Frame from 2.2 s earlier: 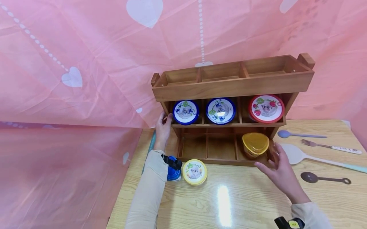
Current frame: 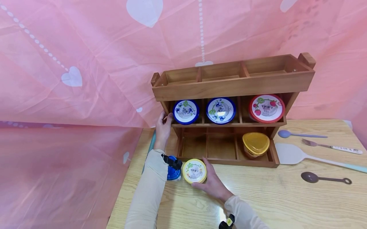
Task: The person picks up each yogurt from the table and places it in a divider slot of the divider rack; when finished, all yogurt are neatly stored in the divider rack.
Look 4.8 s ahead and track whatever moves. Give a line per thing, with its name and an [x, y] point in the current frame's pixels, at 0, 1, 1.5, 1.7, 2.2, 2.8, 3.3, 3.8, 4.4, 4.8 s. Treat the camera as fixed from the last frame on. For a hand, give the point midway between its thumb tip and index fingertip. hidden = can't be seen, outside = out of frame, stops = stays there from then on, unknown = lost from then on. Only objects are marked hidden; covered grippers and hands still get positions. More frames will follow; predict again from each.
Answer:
round yellow-rimmed yogurt cup: [194, 172] [194, 171] [204, 163] [206, 159] [219, 144] stops
right hand: [203, 170] [202, 170] [211, 163] [214, 159] [228, 143] stops

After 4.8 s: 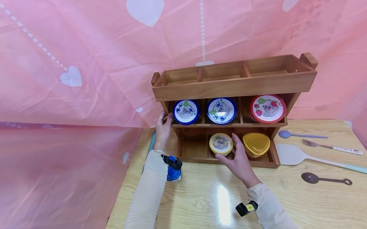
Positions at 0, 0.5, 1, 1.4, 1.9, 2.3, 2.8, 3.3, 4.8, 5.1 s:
triangular blue-lidded yogurt cup: [172, 169] [172, 169] [172, 169] [172, 169] [172, 169] [172, 169] [171, 169] [169, 170] [177, 154] [187, 143]
right hand: [231, 144] [211, 152] [192, 165] [187, 167] [180, 169] [178, 172] [175, 170] [172, 169] [185, 153] [194, 141]

